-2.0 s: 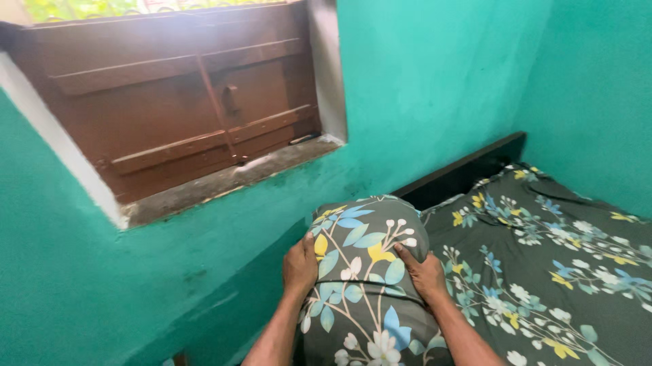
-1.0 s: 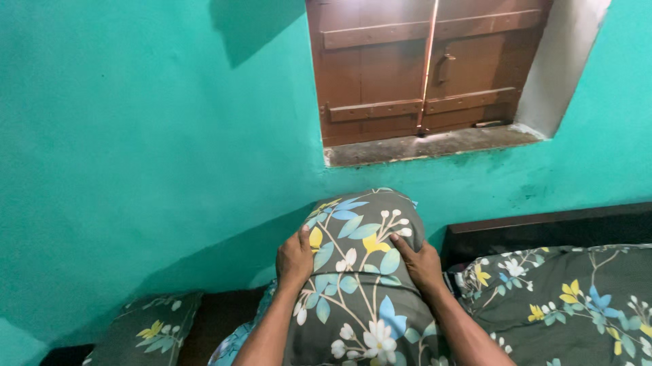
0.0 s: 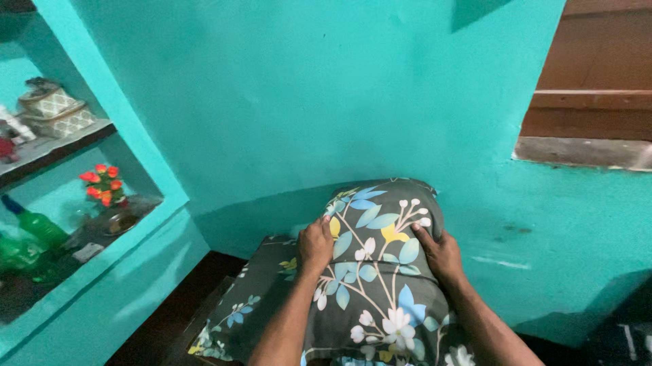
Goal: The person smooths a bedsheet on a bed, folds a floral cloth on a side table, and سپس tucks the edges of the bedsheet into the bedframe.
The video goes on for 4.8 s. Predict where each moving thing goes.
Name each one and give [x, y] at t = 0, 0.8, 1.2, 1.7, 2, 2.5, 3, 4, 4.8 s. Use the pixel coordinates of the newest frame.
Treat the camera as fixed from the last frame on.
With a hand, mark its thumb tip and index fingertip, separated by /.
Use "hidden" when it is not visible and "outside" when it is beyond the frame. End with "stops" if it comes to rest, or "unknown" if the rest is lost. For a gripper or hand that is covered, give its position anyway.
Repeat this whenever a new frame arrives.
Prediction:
dark green floral pillow: [380, 266] [303, 267] [282, 258] [263, 249] [254, 247] [254, 241] [253, 244] [262, 273] [264, 271]
left hand: [327, 218]/[327, 225] [255, 226]/[259, 234] [236, 221]/[239, 229] [222, 217]/[224, 226] [215, 215]/[219, 222] [221, 206]/[225, 212] [227, 208]/[230, 211] [242, 245]/[244, 246] [261, 256]/[262, 241]
right hand: [416, 227]/[421, 232] [333, 228]/[345, 230] [310, 225]/[320, 230] [289, 220]/[301, 225] [280, 220]/[292, 223] [279, 218]/[292, 221] [279, 225]/[289, 225] [283, 258]/[299, 257] [271, 267]/[282, 254]

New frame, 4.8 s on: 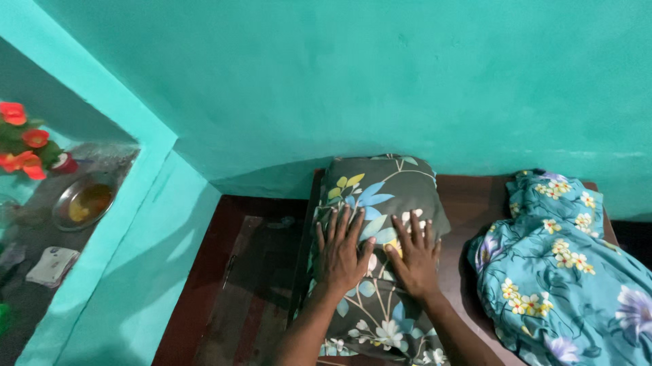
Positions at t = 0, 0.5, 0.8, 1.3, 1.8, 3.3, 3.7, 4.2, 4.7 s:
left hand: [373, 240]/[360, 209] [370, 238]/[356, 209] [371, 237]/[354, 209] [370, 233]/[354, 206] [369, 217]/[349, 185] outside outside unknown
right hand: [386, 248]/[395, 220] [378, 246]/[389, 218] [374, 245]/[388, 216] [373, 243]/[386, 212] [398, 229]/[411, 191] outside outside unknown

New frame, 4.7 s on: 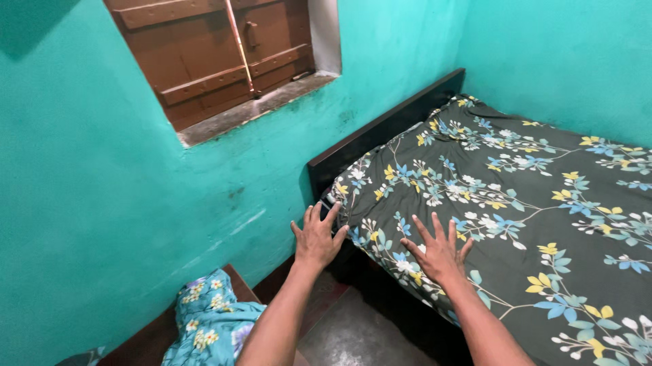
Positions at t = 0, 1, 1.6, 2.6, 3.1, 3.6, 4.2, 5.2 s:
left hand: [347, 229]/[337, 204] [383, 192]/[373, 168] [369, 186]/[358, 168] [368, 190]/[357, 179] [362, 199]/[353, 189] [360, 210]/[350, 202] [358, 210]/[345, 203] [359, 210]/[345, 202]
right hand: [402, 243]/[415, 217] [453, 217]/[465, 192] [430, 208]/[438, 187] [397, 205]/[401, 193] [394, 218]/[397, 206] [390, 230]/[395, 218] [384, 217]/[388, 205] [386, 219]/[386, 208]

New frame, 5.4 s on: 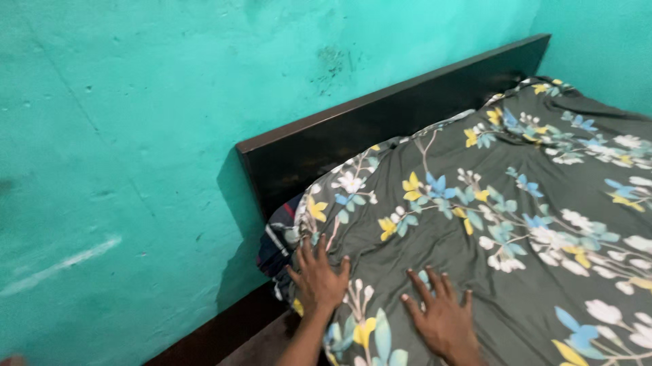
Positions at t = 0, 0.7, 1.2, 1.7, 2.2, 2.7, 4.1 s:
dark green floral bedsheet: [509, 229] [468, 226] [468, 233] [484, 236] [496, 240] [472, 245] [479, 234]
left hand: [346, 259]/[320, 235] [314, 228]/[291, 206] [288, 204]/[282, 209] [296, 221]/[274, 216] [281, 226]/[270, 228] [270, 228]/[268, 239] [326, 198]/[312, 197]

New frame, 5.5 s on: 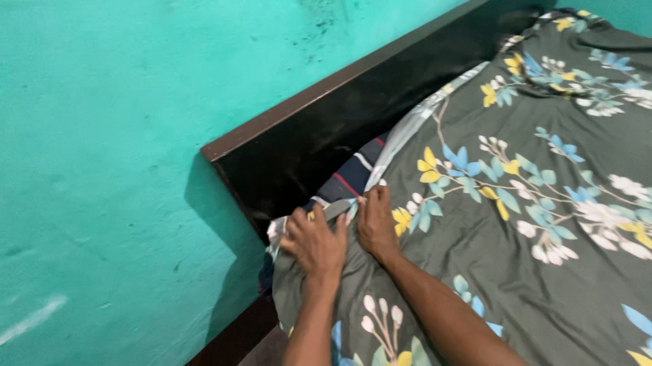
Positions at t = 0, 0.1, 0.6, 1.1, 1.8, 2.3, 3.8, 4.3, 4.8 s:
dark green floral bedsheet: [509, 203] [528, 203] [550, 205] [549, 217] [531, 232] [587, 228] [637, 334] [649, 365] outside
left hand: [342, 216]/[316, 207] [337, 230]/[323, 227] [365, 227]/[341, 199] [355, 221]/[350, 210] [363, 230]/[347, 220] [367, 303]/[340, 287] [352, 317]/[343, 303] outside outside
right hand: [361, 197]/[365, 191] [362, 197]/[366, 191] [363, 197]/[362, 192] [373, 245]/[375, 215] [393, 301]/[389, 275] [385, 296]/[397, 269] outside outside outside

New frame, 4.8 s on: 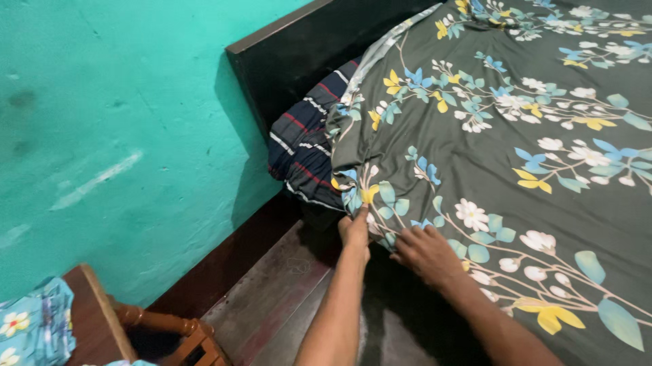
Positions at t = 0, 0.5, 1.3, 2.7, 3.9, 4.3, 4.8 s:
dark green floral bedsheet: [509, 153] [535, 154] [534, 133] [521, 137] [554, 148] [560, 153] [595, 164]
left hand: [365, 206]/[369, 206] [363, 203]/[362, 203] [361, 195]/[369, 203] [363, 196]/[332, 177] [394, 176]/[382, 164] [399, 218]/[386, 187] [388, 217]/[369, 207]
right hand: [393, 260]/[401, 248] [394, 239]/[384, 235] [411, 221]/[387, 228] [395, 215]/[391, 208] [423, 209]/[391, 205] [413, 271]/[393, 275] [451, 284]/[447, 273]

